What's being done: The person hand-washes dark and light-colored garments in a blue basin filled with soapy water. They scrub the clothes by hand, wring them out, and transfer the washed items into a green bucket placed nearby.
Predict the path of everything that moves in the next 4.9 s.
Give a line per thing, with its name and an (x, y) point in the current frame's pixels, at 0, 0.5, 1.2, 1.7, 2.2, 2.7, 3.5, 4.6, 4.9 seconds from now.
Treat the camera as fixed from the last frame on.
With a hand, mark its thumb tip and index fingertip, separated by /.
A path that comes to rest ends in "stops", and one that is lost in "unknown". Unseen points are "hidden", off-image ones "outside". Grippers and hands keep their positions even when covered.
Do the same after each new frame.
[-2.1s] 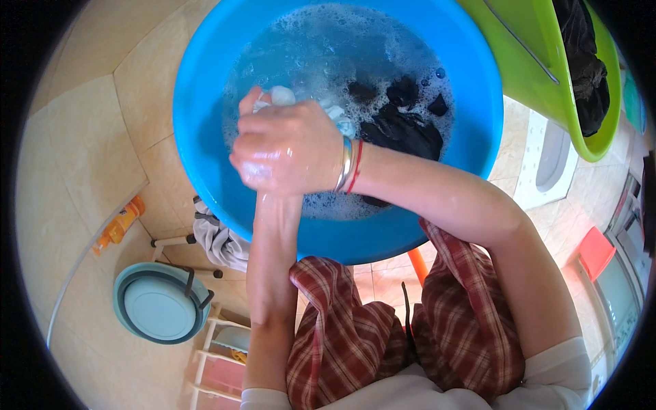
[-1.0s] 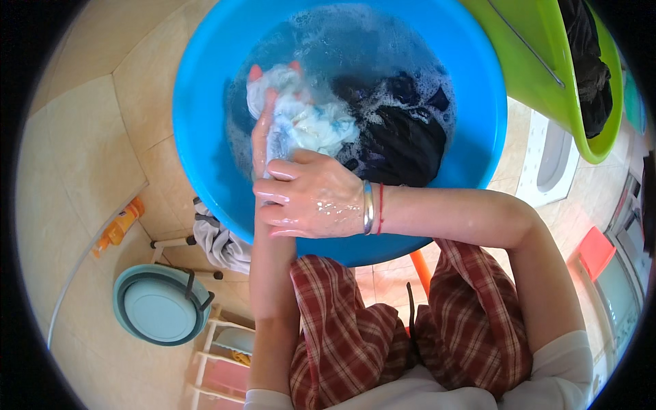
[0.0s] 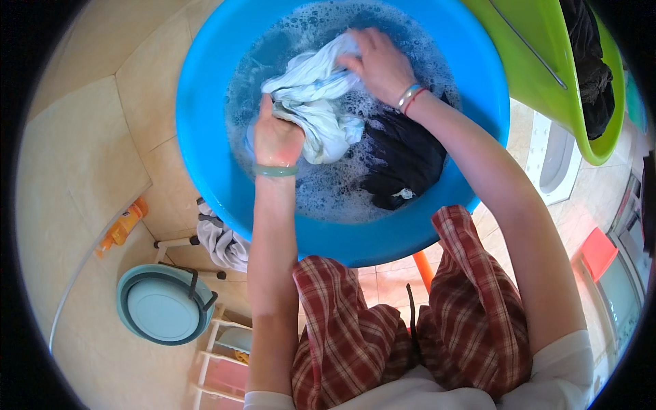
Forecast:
white and blue patterned garment: (316, 102) (310, 111) (288, 94) (319, 107) (312, 119) (327, 106) (331, 109) (340, 114) (342, 96)
left hand: (268, 90)/(286, 76) (271, 89)/(290, 77) (262, 96)/(285, 78) (268, 92)/(295, 79) (265, 84)/(291, 67) (251, 91)/(283, 80) (276, 86)/(305, 76) (273, 81)/(300, 77) (296, 85)/(250, 58)
right hand: (346, 52)/(348, 36) (283, 197)/(292, 180) (257, 144)/(269, 140) (351, 67)/(357, 47) (276, 221)/(288, 207) (248, 178)/(266, 176) (344, 77)/(339, 66) (352, 54)/(356, 54) (413, 70)/(408, 56)

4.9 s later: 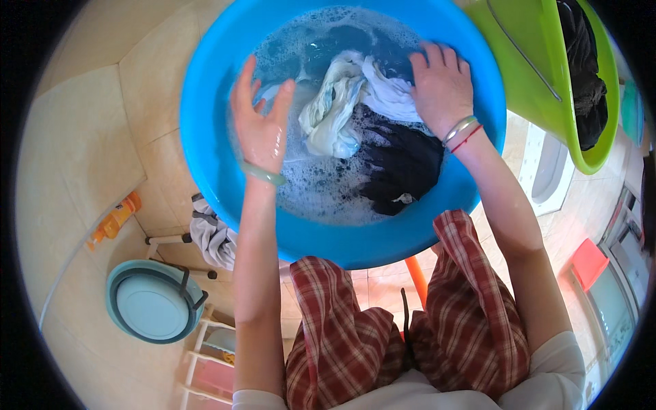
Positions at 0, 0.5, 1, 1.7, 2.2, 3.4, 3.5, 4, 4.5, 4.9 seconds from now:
white and blue patterned garment: (343, 100) (319, 97) (343, 130) (328, 123) (330, 100) (334, 89) (319, 98) (331, 130) (334, 91) (344, 82)
left hand: (301, 87)/(257, 58) (301, 110)/(274, 85) (273, 92)/(304, 85) (272, 104)/(291, 93) (285, 93)/(302, 85) (251, 99)/(276, 85) (252, 102)/(274, 87) (261, 91)/(288, 85) (264, 97)/(303, 83) (272, 94)/(265, 82)
right hand: (413, 78)/(409, 65) (351, 72)/(350, 54) (304, 238)/(287, 226) (311, 77)/(318, 80) (335, 79)/(333, 69) (339, 49)/(348, 56) (335, 75)/(342, 69) (280, 217)/(282, 204) (278, 131)/(291, 124) (355, 45)/(379, 14)

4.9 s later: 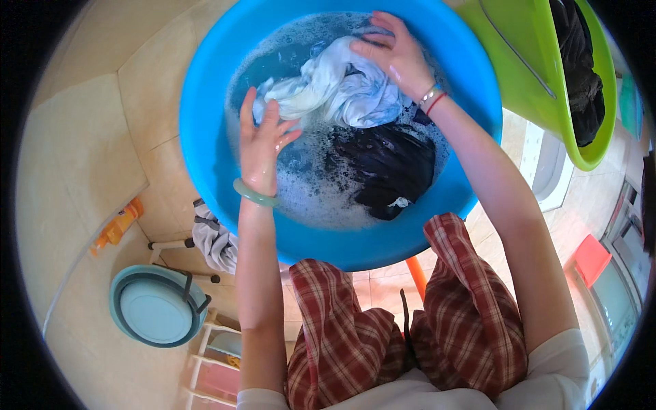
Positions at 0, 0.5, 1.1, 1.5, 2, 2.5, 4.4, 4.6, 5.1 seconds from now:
white and blue patterned garment: (338, 87) (320, 78) (259, 167) (320, 126) (372, 119) (323, 143) (369, 187) (369, 208) (367, 217)
left hand: (268, 101)/(261, 89) (285, 116)/(281, 97) (263, 119)/(295, 105) (277, 130)/(304, 105) (317, 132)/(338, 105) (274, 120)/(339, 97) (407, 245)/(424, 252) (410, 257)/(414, 254) (401, 231)/(406, 228)
right hand: (348, 50)/(372, 18) (338, 86)/(349, 58) (270, 233)/(261, 165) (334, 126)/(343, 45) (377, 76)/(362, 46) (328, 209)/(320, 205) (326, 159)/(332, 187) (316, 186)/(328, 209) (312, 206)/(334, 219)

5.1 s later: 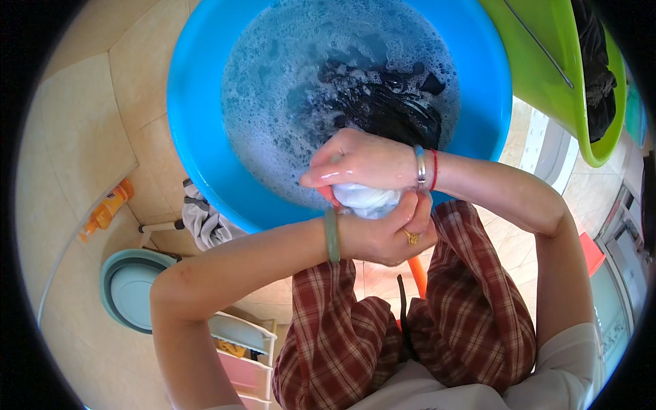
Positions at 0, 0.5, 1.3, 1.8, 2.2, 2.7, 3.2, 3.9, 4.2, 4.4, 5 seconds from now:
white and blue patterned garment: (367, 199) (356, 182) (332, 129) (295, 147) (406, 92) hidden hidden (602, 71) stops
black garment with white label: (384, 105) (384, 105) (384, 105) (384, 105) (384, 105) (384, 105) (384, 105) (384, 105) (364, 128) (362, 126) (373, 118)
left hand: (402, 215)/(408, 212) (383, 199)/(385, 191) (306, 113)/(275, 91) (217, 101)/(262, 75) (300, 61)/(331, 41) unknown
right hand: (307, 184)/(331, 199) (307, 162)/(330, 176) (356, 93)/(333, 83) (320, 162)/(309, 105) (491, 63)/(447, 11) unknown

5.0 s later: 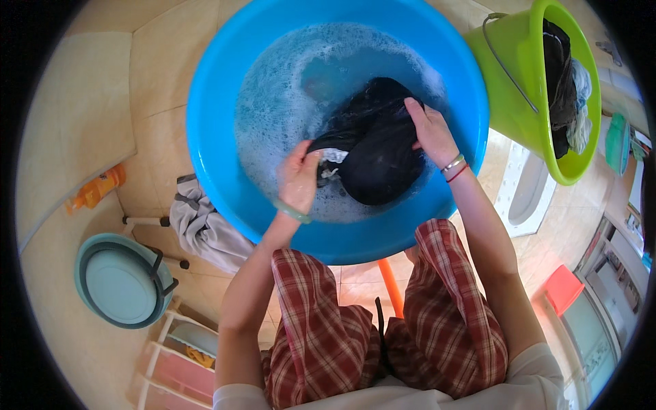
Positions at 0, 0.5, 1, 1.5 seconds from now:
black garment with white label: (374, 141) (362, 110) (330, 146) (329, 145)
left hand: (318, 153)/(320, 145) (246, 129)/(248, 116) (281, 175)/(275, 158) (250, 196)/(248, 182)
right hand: (411, 97)/(406, 108) (437, 52)/(416, 58) (357, 144)/(346, 123) (385, 123)/(386, 109)

